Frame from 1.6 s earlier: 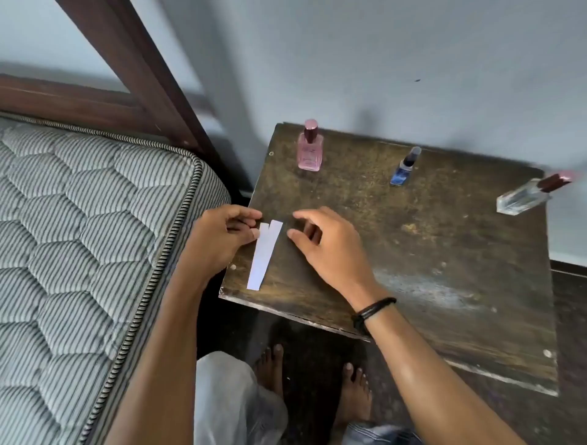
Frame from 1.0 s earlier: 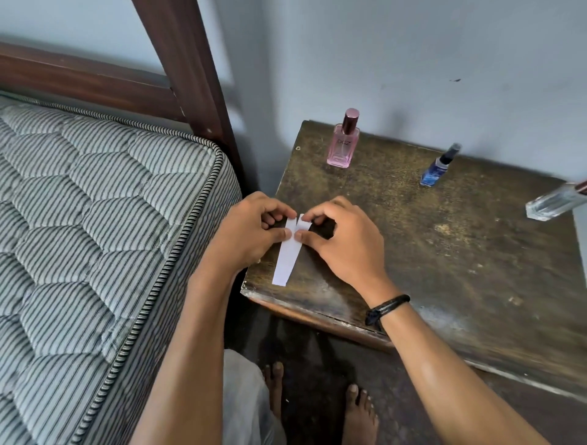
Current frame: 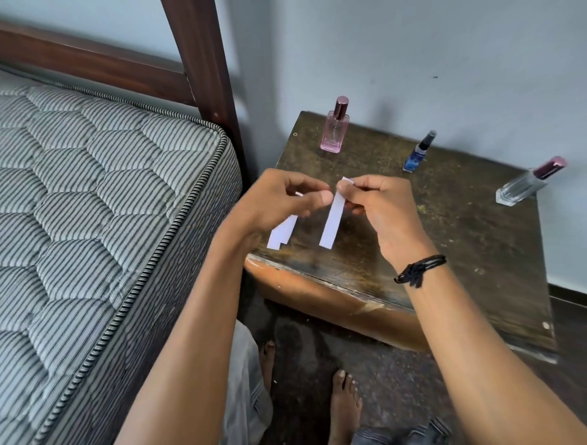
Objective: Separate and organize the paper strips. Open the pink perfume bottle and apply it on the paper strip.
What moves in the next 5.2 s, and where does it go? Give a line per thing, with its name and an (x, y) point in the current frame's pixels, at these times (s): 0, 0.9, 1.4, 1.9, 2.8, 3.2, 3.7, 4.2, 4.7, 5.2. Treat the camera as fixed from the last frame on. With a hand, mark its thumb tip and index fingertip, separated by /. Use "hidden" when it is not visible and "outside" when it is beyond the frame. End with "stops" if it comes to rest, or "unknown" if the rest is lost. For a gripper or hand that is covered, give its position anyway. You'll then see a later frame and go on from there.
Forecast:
white paper strip: (336, 213) (340, 210) (343, 211) (344, 226) (343, 231) stops
pink perfume bottle: (334, 132) (334, 132) (334, 132) (334, 132) (334, 132) (334, 134) (336, 146) (338, 203) (344, 207) (354, 204)
pink perfume cap: (341, 107) (341, 107) (341, 107) (341, 107) (341, 107) (342, 108) (342, 121) (339, 166) (344, 170) (328, 143)
left hand: (328, 198)/(327, 192) (347, 221)/(336, 230) (352, 221)/(335, 229) (327, 214)/(318, 212) (290, 176)/(288, 176) (292, 176)/(290, 177) (289, 168)/(290, 166) (338, 176)/(339, 153) (344, 178)/(346, 159) (325, 149)/(323, 133)
right hand: (341, 184)/(339, 187) (350, 186)/(350, 183) (347, 187)/(349, 188) (338, 198)/(349, 202) (348, 167)/(356, 158) (329, 124)/(348, 106) (335, 140)/(340, 133) (335, 190)/(337, 175) (341, 192)/(342, 178) (350, 192)/(353, 178)

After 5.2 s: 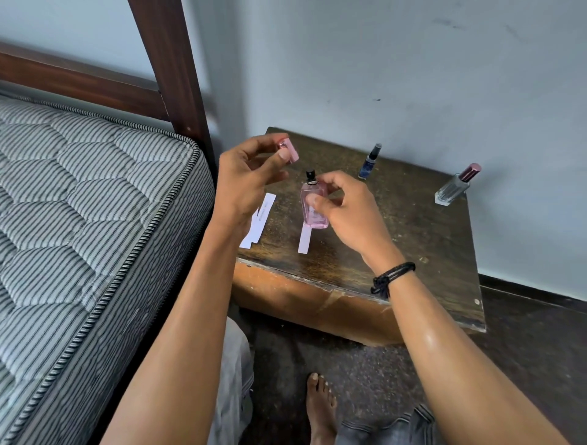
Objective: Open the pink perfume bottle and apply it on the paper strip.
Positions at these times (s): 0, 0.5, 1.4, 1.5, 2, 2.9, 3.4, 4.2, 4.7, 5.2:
pink perfume bottle: (315, 205) (348, 216) (391, 209) (391, 210) (395, 209) (340, 227) (335, 225) (320, 234) stops
pink perfume cap: (289, 150) (302, 186) (355, 233) (356, 233) (371, 235) hidden hidden (364, 233) stops
left hand: (287, 155)/(284, 143) (306, 193)/(303, 181) (349, 244)/(353, 232) (351, 242)/(353, 231) (366, 241)/(366, 218) (304, 239)/(308, 202) (304, 244)/(311, 204) stops
right hand: (310, 193)/(312, 182) (350, 204)/(349, 190) (383, 185)/(392, 191) (383, 184)/(392, 189) (390, 184)/(400, 189) (335, 199)/(330, 183) (318, 220)/(319, 202) (307, 234)/(307, 216) stops

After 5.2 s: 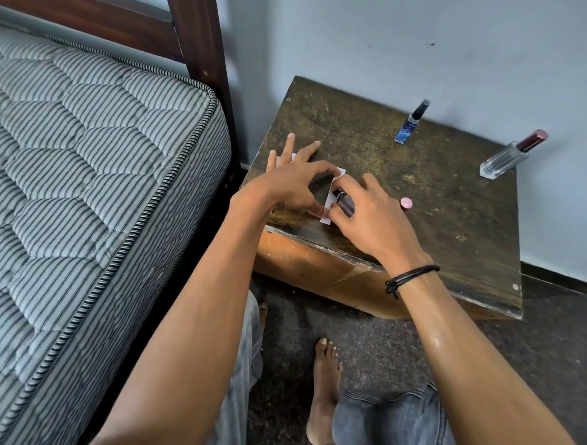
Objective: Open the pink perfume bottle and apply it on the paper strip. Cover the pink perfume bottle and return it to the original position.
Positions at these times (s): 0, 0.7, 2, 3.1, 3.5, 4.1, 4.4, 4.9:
pink perfume bottle: (346, 204) (347, 201) (374, 192) (372, 183) stops
pink perfume cap: (405, 204) (405, 204) (405, 204) (405, 204) (405, 204) (409, 199) (428, 163) (410, 160)
left hand: (327, 214)/(339, 171) (321, 218)/(336, 174) (319, 215)/(332, 173) (365, 184)/(366, 165) (367, 192)/(366, 173) (360, 197)/(369, 175) (360, 197)/(370, 176) (365, 197)/(370, 178)
right hand: (333, 202)/(337, 184) (333, 203)/(333, 183) (355, 174)/(358, 149) (381, 191)/(378, 151) (389, 191)/(386, 143) (395, 212)/(396, 198) (412, 174)/(418, 155) (399, 173)/(403, 161)

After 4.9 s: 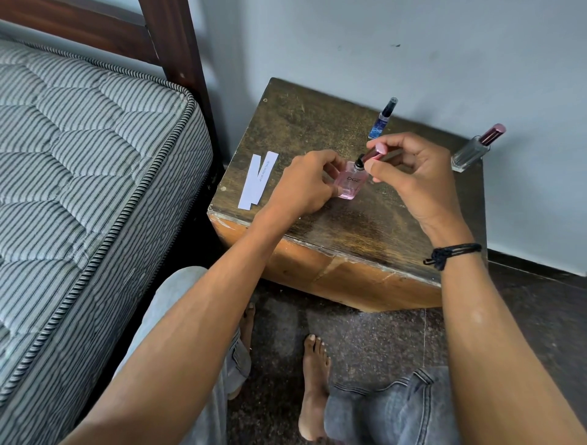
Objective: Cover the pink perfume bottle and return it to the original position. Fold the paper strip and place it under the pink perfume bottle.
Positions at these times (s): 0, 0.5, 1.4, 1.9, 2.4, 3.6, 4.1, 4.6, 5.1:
white paper strip: (295, 210) (295, 210) (295, 210) (295, 210) (295, 210) (295, 210) (295, 210) (300, 192) (303, 195)
pink perfume bottle: (349, 181) (350, 182) (349, 183) (353, 182) (349, 176) (375, 174) stops
pink perfume cap: (374, 153) (368, 156) (366, 160) (365, 162) (361, 155) (393, 155) stops
left hand: (340, 192)/(343, 173) (341, 193)/(344, 175) (345, 192)/(345, 174) (348, 189)/(344, 174) (339, 183)/(341, 164) (295, 168)/(304, 150) (302, 178)/(306, 154) (307, 170)/(307, 160) (314, 166)/(316, 162)
right hand: (368, 166)/(372, 156) (358, 168)/(362, 151) (356, 171)/(358, 158) (348, 185)/(354, 157) (348, 184)/(356, 165) (375, 209)/(387, 200) (319, 208)/(331, 212) (313, 203)/(320, 201) (323, 181)/(328, 174)

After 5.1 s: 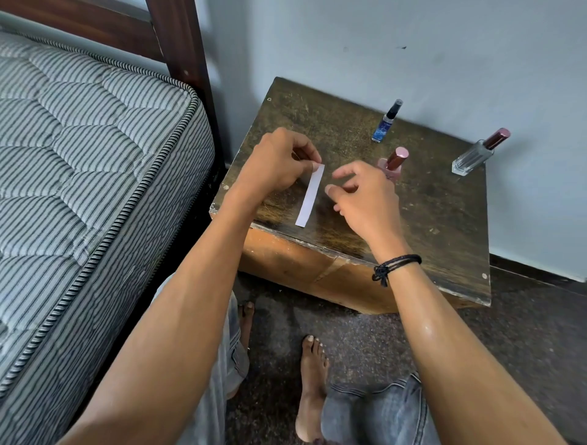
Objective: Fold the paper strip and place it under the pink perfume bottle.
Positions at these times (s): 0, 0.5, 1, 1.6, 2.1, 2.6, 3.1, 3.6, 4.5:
white paper strip: (310, 195) (313, 201) (309, 195) (289, 123) (290, 100) (296, 84) (290, 84) (288, 93) (296, 125)
left hand: (317, 166)/(320, 162) (324, 172)/(323, 166) (294, 165)/(298, 158) (273, 152)/(277, 142) (275, 134)/(275, 129) (278, 124)/(281, 113) (282, 128)/(283, 121) (278, 135)/(279, 129) (281, 143)/(283, 135)
right hand: (327, 182)/(332, 175) (326, 172)/(326, 173) (328, 171)/(327, 167) (304, 98)/(304, 96) (308, 72)/(307, 69) (319, 55)/(318, 53) (308, 52)/(306, 49) (304, 59)/(302, 57) (309, 109)/(305, 108)

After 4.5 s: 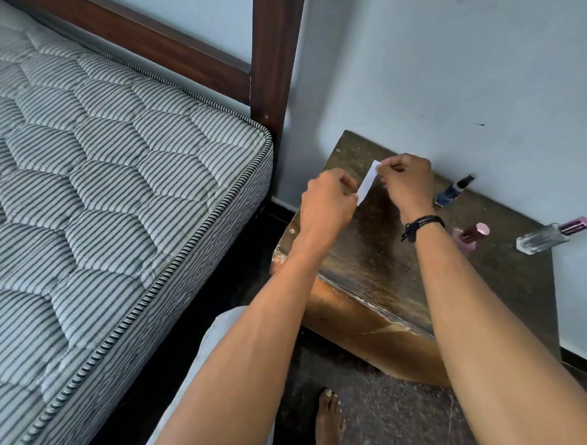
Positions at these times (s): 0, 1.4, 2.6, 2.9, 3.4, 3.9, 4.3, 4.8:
pink perfume bottle: (462, 241) (462, 241) (462, 241) (462, 241) (462, 241) (468, 248) (454, 232) (415, 187)
pink perfume cap: (475, 232) (475, 232) (475, 232) (475, 232) (475, 232) (481, 233) (468, 218) (428, 172)
left hand: (352, 197)/(355, 190) (363, 204)/(359, 199) (355, 177)/(362, 176) (384, 200)/(391, 200) (420, 237)/(423, 234) (428, 247)/(431, 240) (421, 230)/(421, 227) (377, 199)/(389, 184)
right hand: (380, 167)/(378, 166) (382, 170)/(378, 171) (382, 210)/(378, 210) (390, 253)/(386, 251) (444, 278)/(450, 276) (441, 256)/(449, 247) (428, 241)/(436, 228) (397, 197)/(405, 184)

